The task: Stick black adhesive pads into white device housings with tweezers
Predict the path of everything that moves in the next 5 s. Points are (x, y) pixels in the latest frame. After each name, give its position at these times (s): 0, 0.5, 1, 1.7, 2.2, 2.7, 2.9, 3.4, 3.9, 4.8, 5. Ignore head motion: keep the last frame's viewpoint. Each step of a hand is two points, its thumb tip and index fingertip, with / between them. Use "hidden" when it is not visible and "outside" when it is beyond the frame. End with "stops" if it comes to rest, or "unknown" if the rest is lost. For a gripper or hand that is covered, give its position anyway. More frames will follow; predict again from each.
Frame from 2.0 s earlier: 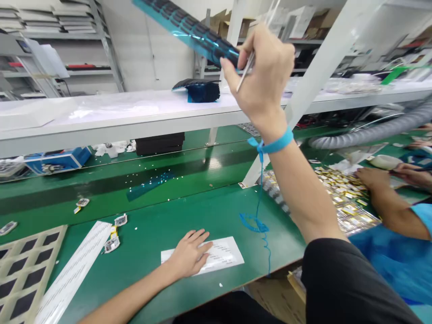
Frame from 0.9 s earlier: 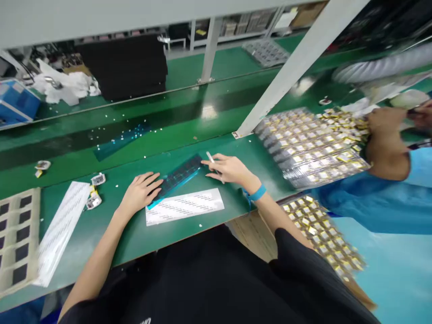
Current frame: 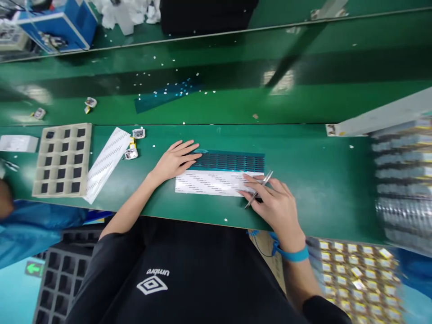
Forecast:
metal tweezers: (259, 189) (290, 180) (295, 161) hidden hidden (228, 178) (222, 177) (229, 176) (230, 179) (272, 171) (290, 168)
white device housing with yellow battery: (138, 133) (138, 133) (141, 145) (162, 150) (205, 158) (208, 164) (207, 163) (209, 168) (211, 170) (212, 176) (214, 175)
left hand: (195, 162)/(203, 157) (137, 134)/(142, 128) (144, 146)/(140, 137) (166, 153)/(158, 143) (209, 158)/(206, 154) (210, 162)/(216, 158) (209, 161)/(214, 158) (220, 168)/(216, 168) (220, 170)/(214, 160) (216, 175)/(210, 174) (218, 180)/(216, 171)
right hand: (243, 189)/(243, 183) (264, 179)/(263, 163) (285, 143)/(265, 134) (208, 167)/(207, 153) (214, 165)/(213, 148) (215, 163)/(214, 161) (221, 164)/(210, 163) (222, 164)/(213, 164) (227, 167)/(215, 163) (212, 171)/(213, 173) (217, 173)/(217, 174)

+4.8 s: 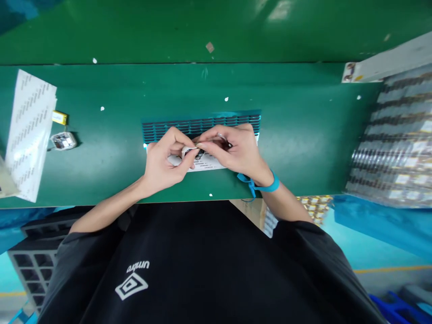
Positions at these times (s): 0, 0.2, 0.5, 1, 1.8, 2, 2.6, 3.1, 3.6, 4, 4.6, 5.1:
metal tweezers: (281, 142) (312, 137) (374, 127) (283, 161) (327, 156) (313, 152) (309, 149) (303, 155) (316, 112) (314, 111) (350, 96) (338, 123)
white device housing with yellow battery: (193, 153) (207, 154) (230, 180) (249, 169) (268, 168) (296, 172) (299, 173) (292, 171) (297, 142) (282, 141) (279, 145) (247, 125)
left hand: (199, 151)/(190, 150) (202, 157)/(198, 146) (211, 176)/(221, 175) (226, 167)/(231, 166) (238, 161)/(244, 157) (250, 176)/(261, 149) (251, 178)/(262, 153) (255, 169)/(254, 151) (257, 133)/(260, 132) (251, 135)/(254, 129) (249, 140)/(256, 134) (220, 118)/(221, 121)
right hand: (193, 146)/(195, 147) (201, 153)/(200, 149) outside/(292, 125) (280, 154)/(269, 159) (329, 147)/(294, 153) (306, 144)/(275, 153) (301, 142)/(270, 153) (288, 148)/(262, 157) (311, 111)/(285, 115) (305, 114)/(282, 121) (333, 91)/(308, 89) (311, 115)/(309, 104)

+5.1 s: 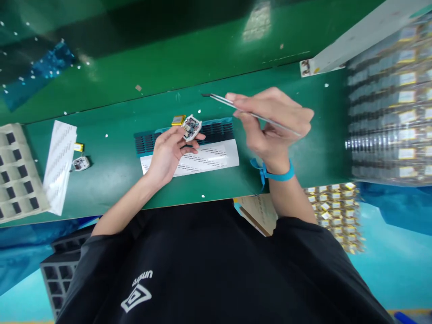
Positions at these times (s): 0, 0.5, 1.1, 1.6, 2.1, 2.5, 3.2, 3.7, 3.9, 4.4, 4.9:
metal tweezers: (255, 115) (222, 151) (214, 160) (208, 166) (209, 168) (210, 165) (209, 154) (214, 156) stops
white device housing with yellow battery: (191, 128) (179, 127) (178, 133) (177, 131) (177, 130) (177, 131) (177, 128) (81, 84) stops
white device housing with yellow battery: (80, 164) (80, 164) (80, 164) (80, 164) (80, 164) (80, 164) (80, 164) (80, 164) (80, 164) (77, 169) (5, 134)
left hand: (187, 127)/(191, 130) (183, 124)/(174, 133) (180, 133)/(170, 144) (184, 128)/(168, 145) (183, 125)/(169, 144) (184, 125)/(169, 145) (183, 127)/(170, 125) unknown
right hand: (236, 113)/(230, 106) (211, 146)/(200, 148) (206, 158)/(193, 155) (202, 158)/(194, 159) (205, 160)/(191, 163) (203, 159)/(194, 162) (202, 156)/(190, 152) (204, 149)/(190, 147) (204, 146)/(189, 140) (206, 148)/(189, 143) (206, 152)/(192, 148)

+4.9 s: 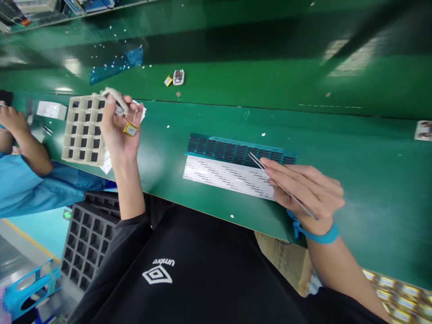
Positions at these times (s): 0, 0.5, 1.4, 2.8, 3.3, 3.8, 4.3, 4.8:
metal tweezers: (282, 185) hidden hidden (273, 196) (270, 198) (310, 167) (381, 195) (340, 188)
white device housing with yellow battery: (116, 101) (267, 169) (262, 167) (252, 169) (252, 172) (265, 174) (272, 184) (266, 182)
left hand: (119, 98)/(126, 103) (273, 173)/(275, 169) (272, 166)/(275, 166) (261, 169)/(257, 164) (262, 167)/(251, 168) (273, 175)/(264, 162) (275, 184)/(276, 185) (268, 181)/(271, 182)
right hand: (267, 176)/(263, 168) (276, 176)/(282, 164) (285, 164)/(281, 160) (268, 174)/(258, 164) (265, 176)/(254, 162) (275, 165)/(270, 173) (412, 177)/(323, 189) (341, 175)/(296, 179)

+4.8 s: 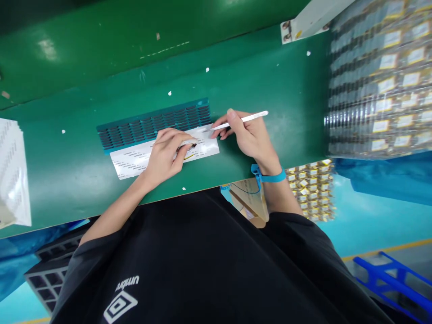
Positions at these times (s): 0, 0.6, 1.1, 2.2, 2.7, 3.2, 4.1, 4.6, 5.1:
metal tweezers: (236, 121) (233, 120) (242, 117) (248, 120) (243, 129) (238, 94) (237, 59) (196, 138) (187, 142)
white device housing with yellow battery: (190, 145) (189, 145) (190, 147) (198, 152) (199, 150) (198, 127) (150, 83) (142, 99) (143, 105)
left hand: (190, 144)/(194, 143) (191, 143)/(197, 141) (192, 144)/(197, 141) (211, 162)/(212, 134) (203, 146)/(208, 136) (193, 124)/(202, 125) (158, 90)/(167, 89) (143, 100)/(141, 107) (145, 102)/(138, 119)
right hand: (228, 110)/(211, 129) (224, 112)/(210, 132) (234, 110)/(217, 123) (230, 113)/(217, 135) (238, 118)/(215, 137) (225, 92)/(213, 107) (223, 59)/(203, 35) (176, 133)/(160, 128) (173, 142)/(157, 137)

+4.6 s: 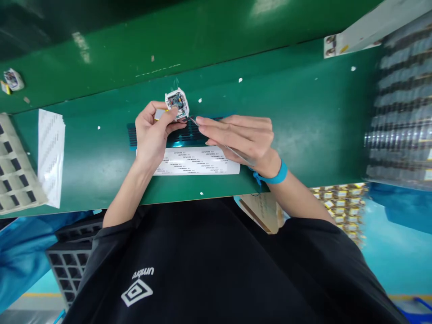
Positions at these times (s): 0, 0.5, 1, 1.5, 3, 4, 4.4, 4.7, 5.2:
metal tweezers: (226, 147) (214, 149) (215, 147) (226, 139) (212, 108) (248, 53) (232, 75) (227, 59) (228, 59)
white device housing with yellow battery: (177, 103) (177, 110) (181, 109) (181, 109) (71, 47) stops
left hand: (176, 105)/(172, 111) (179, 107)/(168, 121) (181, 106)/(176, 110) (185, 110)/(175, 102) (190, 161)/(195, 142) (190, 173)/(194, 164) (237, 220)/(239, 218) (201, 144)/(205, 144) (192, 98)/(198, 81)
right hand: (205, 139)/(191, 133) (199, 147)/(186, 141) (199, 144)/(185, 138) (204, 137)/(190, 129) (205, 115)/(194, 105) (237, 81)/(236, 76) (234, 69)/(233, 74) (228, 71)/(229, 67) (233, 68)/(230, 66)

